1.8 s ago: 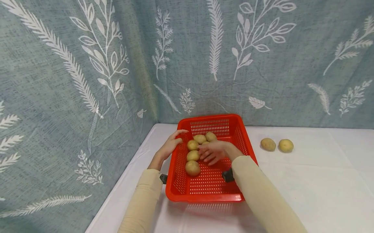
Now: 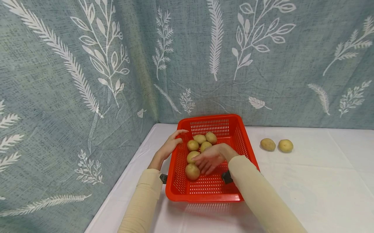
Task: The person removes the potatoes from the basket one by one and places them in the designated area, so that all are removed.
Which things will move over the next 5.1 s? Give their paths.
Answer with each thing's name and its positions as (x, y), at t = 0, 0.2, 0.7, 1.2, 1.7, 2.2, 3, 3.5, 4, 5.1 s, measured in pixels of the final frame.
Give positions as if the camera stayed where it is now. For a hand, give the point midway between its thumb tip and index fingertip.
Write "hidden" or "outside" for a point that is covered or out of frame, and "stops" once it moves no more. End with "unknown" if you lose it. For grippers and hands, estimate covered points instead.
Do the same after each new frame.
large brownish potato: (192, 172) (192, 173) (192, 173) (192, 175) (192, 176) (191, 177) (192, 177) (191, 170) (202, 154) (240, 130)
right hand: (187, 162) (186, 163) (185, 164) (184, 167) (182, 171) (182, 173) (182, 173) (182, 166) (193, 150) (232, 126)

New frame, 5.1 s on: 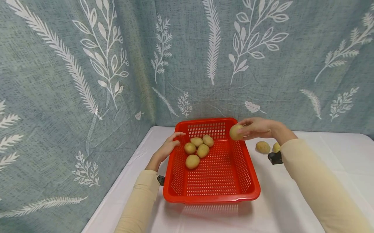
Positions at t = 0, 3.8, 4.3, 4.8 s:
large brownish potato: (237, 132) (296, 149) stops

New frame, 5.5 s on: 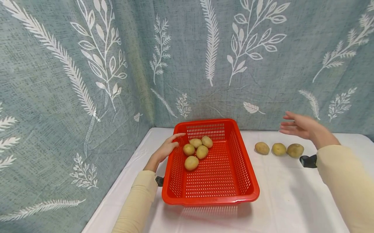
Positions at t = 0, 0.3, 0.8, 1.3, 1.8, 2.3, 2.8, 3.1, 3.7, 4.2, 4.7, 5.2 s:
right hand: (274, 114) (268, 113) (243, 109) (225, 112) (212, 116) (205, 119) (206, 122) (206, 123) (210, 127) (208, 132) (203, 134) (199, 137)

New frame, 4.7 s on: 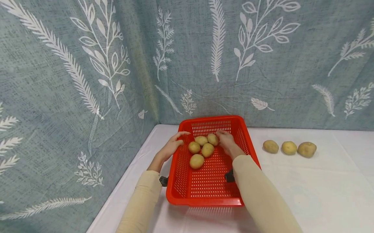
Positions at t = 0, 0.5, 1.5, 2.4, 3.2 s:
pale oval potato: (213, 139) (213, 139) (215, 138) (218, 122) (249, 113)
right hand: (208, 131) (204, 134) (207, 134) (212, 118) (241, 109)

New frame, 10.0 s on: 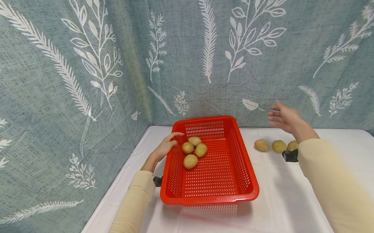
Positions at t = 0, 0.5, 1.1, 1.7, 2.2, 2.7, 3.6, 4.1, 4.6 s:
right hand: (263, 105) (244, 103) (226, 105) (207, 114) (200, 122) (200, 125) (193, 142) (192, 146) (191, 147)

